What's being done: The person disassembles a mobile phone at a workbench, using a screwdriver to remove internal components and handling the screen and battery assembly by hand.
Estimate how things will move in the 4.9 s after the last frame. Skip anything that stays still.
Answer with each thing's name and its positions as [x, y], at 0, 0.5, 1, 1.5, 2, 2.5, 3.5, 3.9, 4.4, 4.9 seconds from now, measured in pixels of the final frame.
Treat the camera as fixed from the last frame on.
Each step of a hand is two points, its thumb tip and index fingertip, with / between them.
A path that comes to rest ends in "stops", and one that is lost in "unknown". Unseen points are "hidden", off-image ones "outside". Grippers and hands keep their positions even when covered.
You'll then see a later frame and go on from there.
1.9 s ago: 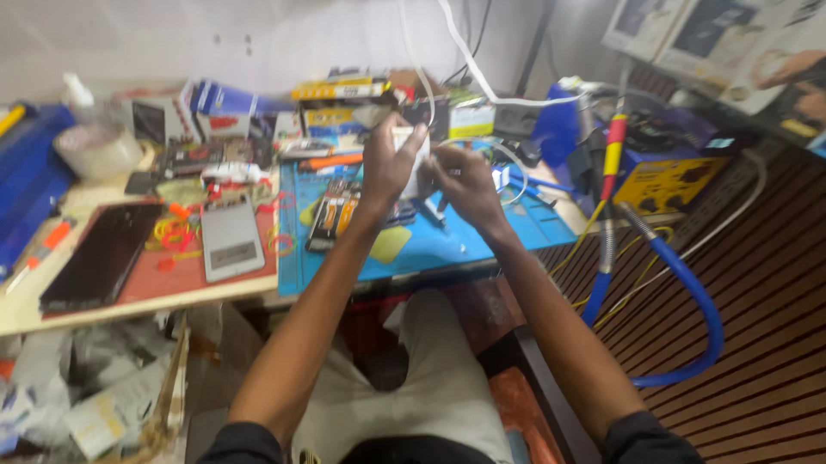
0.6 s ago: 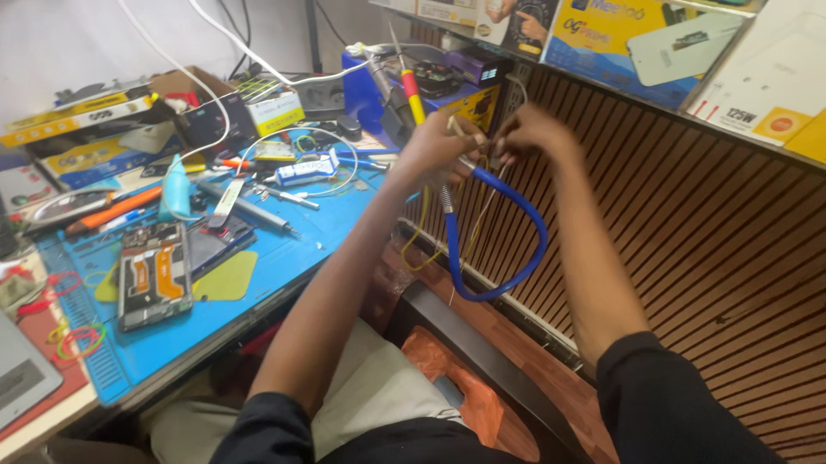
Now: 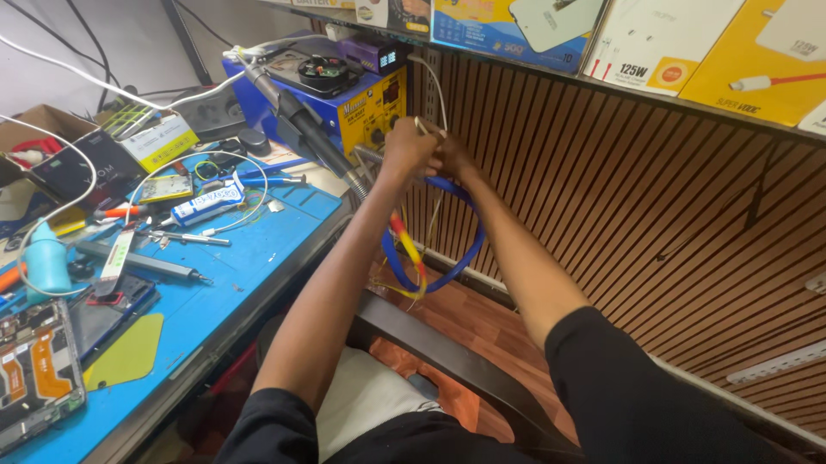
white phone battery: [422, 131] [411, 148] [398, 127] [406, 49] [419, 140] [400, 84] [387, 135] [347, 101] [276, 159] [128, 236]
red and yellow soldering iron with yellow cord: [407, 242] [466, 323] [419, 299] [358, 279] [430, 256] [399, 206] [431, 145] [392, 75] [311, 136] [173, 215]
left hand: [440, 133]/[438, 134] [429, 129]/[429, 132] [426, 95]/[428, 98] [418, 13]/[412, 26] [453, 125]/[449, 99] [396, 32]/[418, 45] [397, 101]/[394, 90] [329, 48]/[353, 56] [293, 112]/[293, 103] [138, 178]/[186, 150]
right hand: [418, 150]/[416, 143] [452, 144]/[448, 148] [447, 92]/[439, 90] [407, 121]/[399, 104] [481, 10]/[469, 26] [442, 93]/[436, 112] [374, 79]/[380, 68] [392, 99]/[403, 93] [313, 161]/[331, 159] [63, 89]/[110, 117]

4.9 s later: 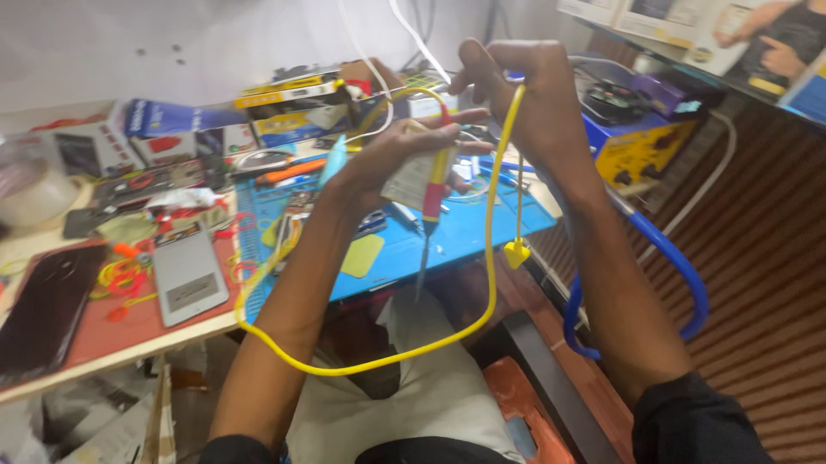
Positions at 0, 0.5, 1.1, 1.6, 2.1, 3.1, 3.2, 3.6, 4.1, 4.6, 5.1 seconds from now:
white phone battery: [410, 170] [392, 164] [362, 151] [355, 131] [300, 32] [312, 6] [313, 4] outside outside hidden hidden
red and yellow soldering iron with yellow cord: [439, 168] [419, 173] [390, 144] [385, 134] [311, 5] outside outside outside outside [342, 34] outside
white charger plug with cable: hidden hidden hidden hidden outside outside outside outside outside [346, 5] hidden
left hand: [451, 131]/[477, 121] [440, 139]/[458, 131] [396, 108]/[414, 91] [392, 97]/[418, 80] outside outside outside outside outside outside outside
right hand: [459, 50]/[459, 78] [407, 64]/[403, 64] [445, 116]/[436, 121] [447, 113]/[434, 117] [388, 36]/[398, 5] outside outside outside outside outside outside

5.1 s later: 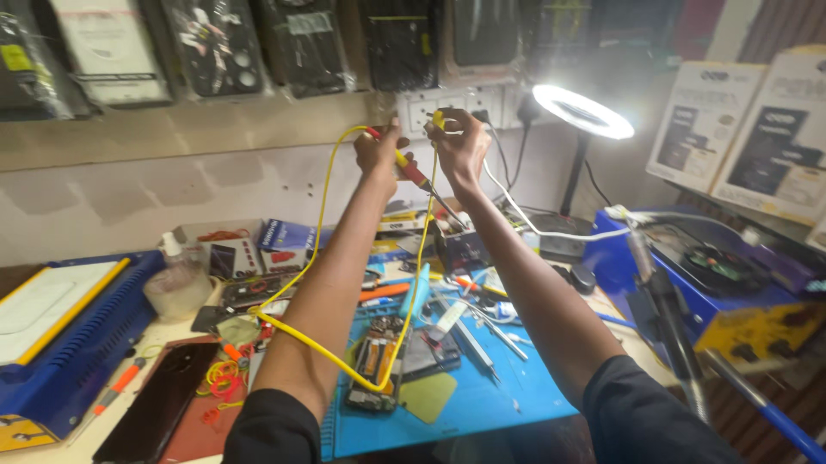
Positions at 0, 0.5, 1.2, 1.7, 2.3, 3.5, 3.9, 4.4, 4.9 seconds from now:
white phone battery: hidden hidden hidden hidden hidden [571, 266] [626, 251] [632, 249] [596, 247]
red and yellow soldering iron with yellow cord: [400, 160] [388, 158] [373, 166] [372, 171] [527, 164] [688, 282] [702, 286] [735, 293] [715, 280]
left hand: [398, 120]/[392, 131] [382, 120]/[381, 130] [361, 131]/[368, 145] [345, 133]/[355, 147] [527, 166]/[516, 169] [599, 270]/[591, 259] [686, 251]/[679, 237] [674, 246]/[670, 237] [635, 258]/[621, 240]
right hand: [430, 127]/[442, 113] [409, 125]/[419, 108] [415, 116]/[421, 103] [404, 132]/[411, 126] [546, 167]/[532, 172] [706, 282]/[687, 250] [721, 278]/[690, 256] [760, 272]/[722, 275] [719, 266]/[708, 266]

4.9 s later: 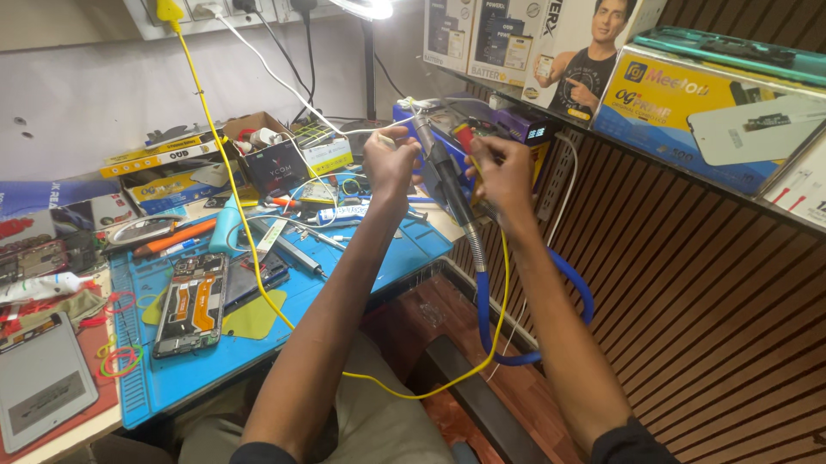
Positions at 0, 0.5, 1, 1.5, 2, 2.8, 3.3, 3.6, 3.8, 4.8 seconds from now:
white phone battery: [386, 142] [395, 145] [402, 147] [408, 145] [384, 150] [149, 248] [221, 223] [213, 226] [205, 228] [233, 221]
red and yellow soldering iron with yellow cord: [475, 155] [448, 157] [447, 158] [450, 163] [451, 171] [465, 172] stops
left hand: [417, 146]/[405, 132] [423, 151]/[414, 136] [427, 149]/[422, 134] [429, 148]/[421, 133] [407, 154]/[403, 137] [166, 210]/[169, 211] [238, 186]/[245, 195] [230, 188]/[238, 196] [213, 178]/[227, 197] [224, 260]/[183, 246]
right hand: [471, 140]/[466, 143] [440, 140]/[445, 149] [439, 148]/[449, 158] [439, 155]/[450, 152] [441, 168]/[457, 152] [262, 270]/[265, 230] [348, 238]/[352, 224] [386, 265]/[391, 252] [401, 255]/[405, 230] [245, 206]/[245, 204]

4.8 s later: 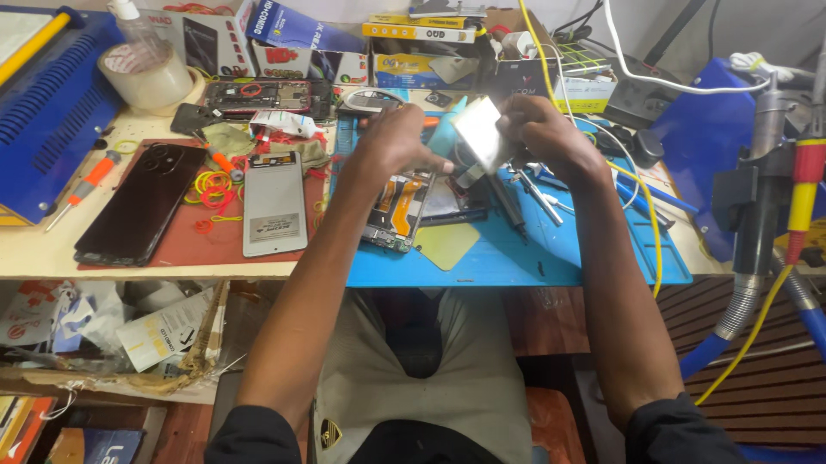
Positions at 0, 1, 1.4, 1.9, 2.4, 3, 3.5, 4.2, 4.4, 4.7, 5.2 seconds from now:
white phone battery: [480, 131] [534, 132] [549, 130] [546, 97] [460, 141] [476, 145] [466, 144] [472, 141] [477, 124] stops
open phone frame with orange flex cables: [398, 209] [398, 209] [398, 209] [398, 209] [398, 209] [398, 209] [406, 207] [400, 171] [410, 157] [406, 164] [402, 171]
teal squeeze bottle: [445, 130] [471, 115] [459, 118] [433, 84] [444, 84] [483, 100] stops
dark blue phone housing: [454, 202] [454, 202] [454, 202] [454, 202] [454, 202] [454, 202] [454, 202] [450, 205] [465, 186] stops
grey pen-shaped rotary tool: [506, 204] [561, 193] [581, 176] [588, 178] stops
thin silver metal tool: [542, 202] [571, 206] [551, 196] [551, 196] hidden hidden hidden hidden hidden hidden hidden
left hand: [448, 168]/[416, 133] [457, 143]/[454, 114] [440, 125]/[441, 98] [434, 108]/[421, 73] [436, 117]/[428, 83] [415, 167]/[415, 150] [423, 187]/[405, 156] [429, 171]/[405, 130] [441, 156]/[446, 128] [432, 156]/[445, 131] [427, 162]/[454, 114]
right hand: [504, 122]/[499, 118] [533, 171]/[549, 126] [545, 169]/[558, 119] [515, 140]/[508, 104] [454, 190]/[444, 121] [455, 189]/[459, 122] [445, 182]/[464, 117] [449, 169]/[468, 113] [476, 143]/[465, 106] [470, 159]/[461, 106] [467, 157]/[468, 106]

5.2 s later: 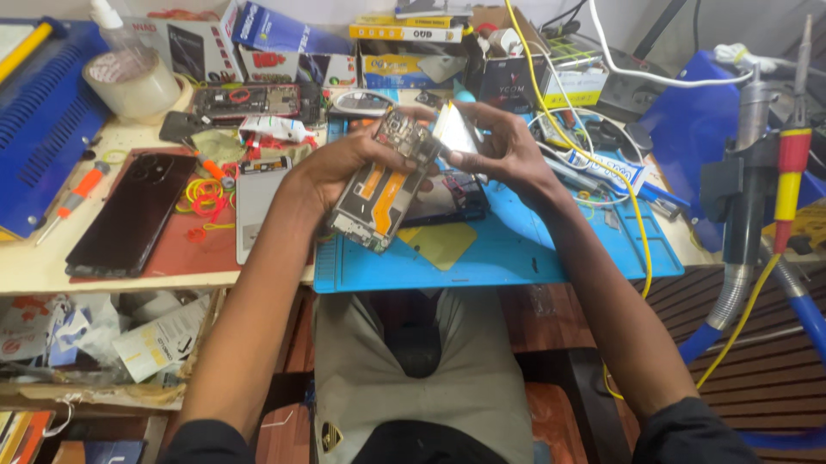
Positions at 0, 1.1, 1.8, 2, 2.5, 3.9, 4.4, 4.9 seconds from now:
white phone battery: [454, 131] [444, 162] [445, 191] stops
open phone frame with orange flex cables: [383, 180] [359, 162] [382, 163] [403, 168] [412, 166] [380, 148] [371, 150] [360, 150]
left hand: [409, 169]/[435, 119] [343, 81]/[392, 107] [351, 85]/[412, 99] [360, 93]/[420, 99] [368, 99]/[437, 108] [336, 85]/[423, 107] [334, 86]/[417, 101] [328, 88]/[416, 107]
right hand: [449, 163]/[449, 111] [447, 189]/[441, 152] [446, 156]/[443, 137] [443, 154]/[440, 130] [437, 151]/[437, 128] [443, 161]/[451, 157] [446, 168]/[451, 160] [453, 165]/[463, 160]

